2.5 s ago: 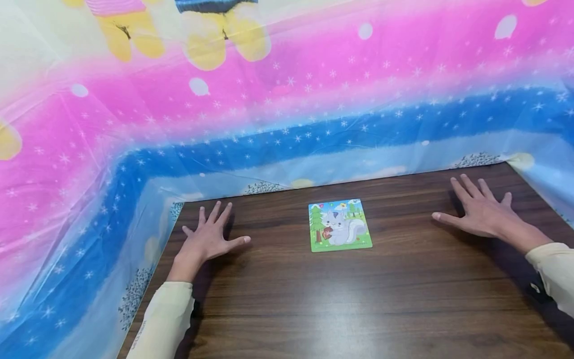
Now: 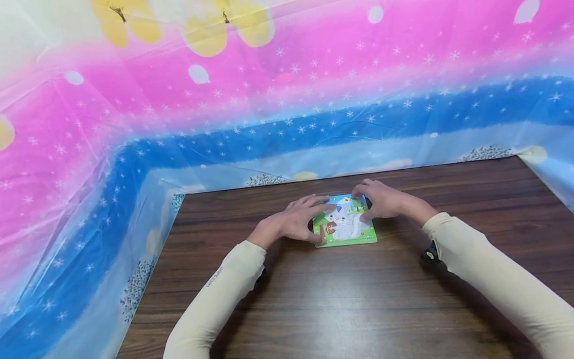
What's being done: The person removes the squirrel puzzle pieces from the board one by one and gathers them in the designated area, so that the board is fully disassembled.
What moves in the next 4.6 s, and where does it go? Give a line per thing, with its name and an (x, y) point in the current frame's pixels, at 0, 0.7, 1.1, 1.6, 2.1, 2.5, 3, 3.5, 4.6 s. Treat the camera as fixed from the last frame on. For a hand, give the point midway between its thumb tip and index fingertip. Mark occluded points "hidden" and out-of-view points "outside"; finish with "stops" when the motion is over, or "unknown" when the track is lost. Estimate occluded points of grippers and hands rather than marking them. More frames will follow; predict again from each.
green and blue corner puzzle piece: (358, 204) (358, 204) (356, 203) (354, 199) (407, 192) (427, 198) stops
right hand: (347, 206) (346, 202) (347, 201) (348, 197) (396, 190) (415, 196) (394, 192) (340, 205) (332, 207)

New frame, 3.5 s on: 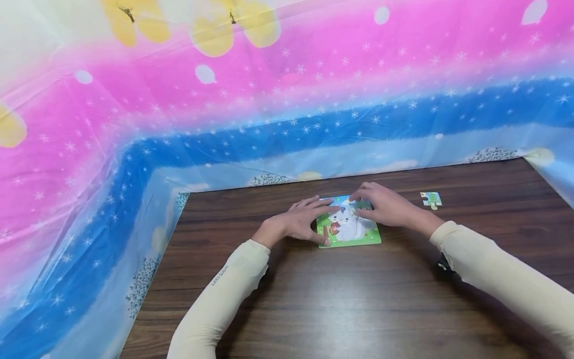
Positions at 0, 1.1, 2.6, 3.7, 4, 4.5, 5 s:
blue sky edge puzzle piece: (344, 204) (342, 206) (339, 204) (354, 199) (388, 198) (405, 199) (404, 200)
right hand: (344, 205) (336, 207) (336, 204) (349, 198) (380, 197) (397, 198) (392, 198)

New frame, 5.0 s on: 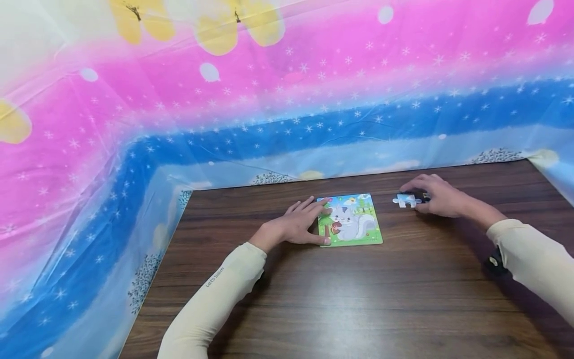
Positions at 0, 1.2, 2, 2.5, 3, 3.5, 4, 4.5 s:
green treetop corner puzzle piece: (331, 207) (331, 207) (329, 206) (328, 207) (328, 205) (371, 196) (384, 203) (382, 203)
right hand: (394, 198) (321, 208) (321, 206) (323, 205) (324, 202) (363, 194) (375, 200) (371, 199)

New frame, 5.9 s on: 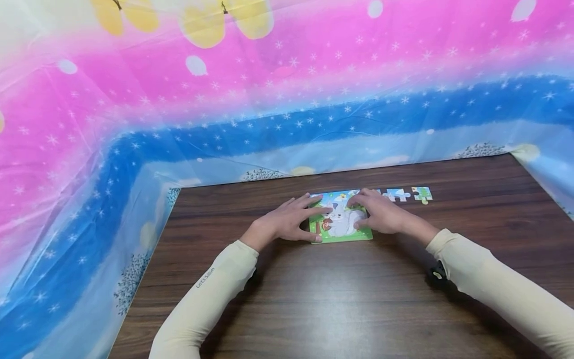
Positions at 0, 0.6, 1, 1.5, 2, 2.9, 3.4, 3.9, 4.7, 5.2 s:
white and green squirrel tail puzzle piece: (357, 214) (356, 214) (354, 214) (354, 212) (395, 209) (428, 213) stops
right hand: (342, 214) (344, 212) (344, 213) (344, 210) (386, 208) (414, 209) (372, 210) (333, 214) stops

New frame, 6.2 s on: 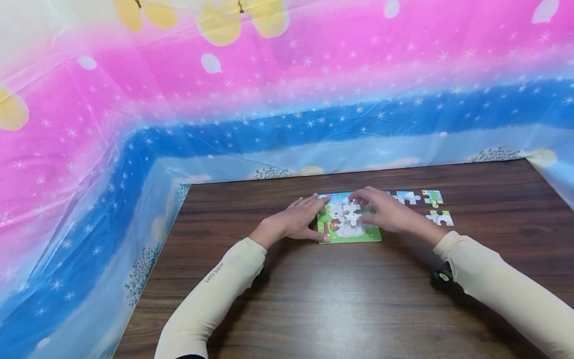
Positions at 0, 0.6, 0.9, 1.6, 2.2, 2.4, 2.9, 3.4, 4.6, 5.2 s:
white center puzzle piece: (352, 213) (410, 218) stops
right hand: (345, 209) (397, 213) (400, 214) (374, 211) (331, 215) (324, 217) (324, 218) (324, 216) (328, 212) (327, 212)

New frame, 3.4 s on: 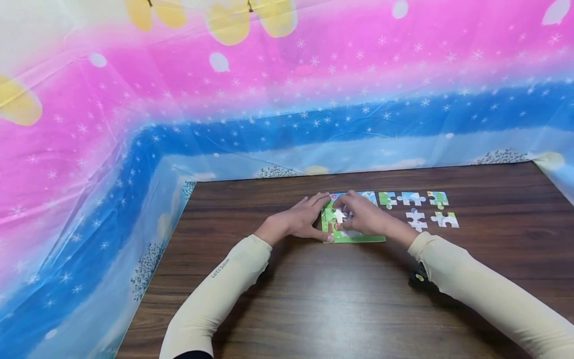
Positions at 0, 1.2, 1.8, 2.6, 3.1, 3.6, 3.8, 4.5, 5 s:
green and white edge puzzle piece: (335, 215) (335, 215) (334, 214) (364, 210) (392, 218) (389, 220) (389, 220) hidden hidden
right hand: (328, 216) (332, 212) (331, 211) (359, 208) (384, 214) (381, 215) (378, 214) (355, 229) (353, 229)

